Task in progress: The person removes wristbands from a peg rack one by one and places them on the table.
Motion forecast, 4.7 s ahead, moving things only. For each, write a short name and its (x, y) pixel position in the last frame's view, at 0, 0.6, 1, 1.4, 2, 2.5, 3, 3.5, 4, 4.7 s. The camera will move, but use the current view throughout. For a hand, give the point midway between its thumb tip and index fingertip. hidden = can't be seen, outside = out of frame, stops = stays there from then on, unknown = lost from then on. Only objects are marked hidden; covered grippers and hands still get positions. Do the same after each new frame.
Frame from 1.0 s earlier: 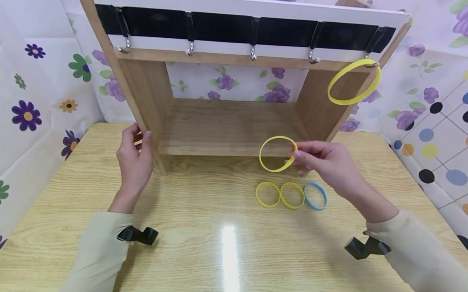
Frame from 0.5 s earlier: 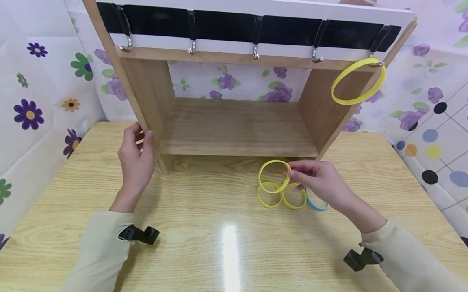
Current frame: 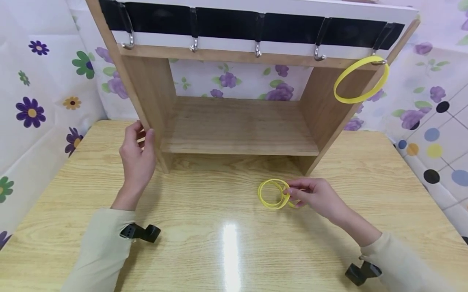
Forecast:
yellow wristband: (275, 193) (272, 217) (273, 223) stops
yellow wristband: (361, 79) (361, 79) (361, 79) (361, 79) (361, 79) (361, 79) (361, 79) (361, 79) (365, 80) (375, 73)
right hand: (282, 189) (280, 208) (281, 215) (281, 212) (284, 202) (314, 152) (337, 121) (352, 101) (365, 91) (378, 82)

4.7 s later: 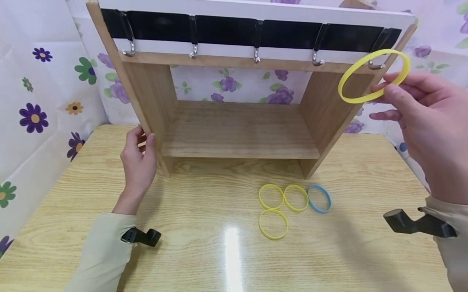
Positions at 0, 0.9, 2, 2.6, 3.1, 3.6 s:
yellow wristband: (374, 76) (323, 130) (310, 174) (309, 202) (305, 221) (304, 226)
right hand: (377, 85) (331, 132) (313, 171) (313, 196) (311, 213) (308, 216)

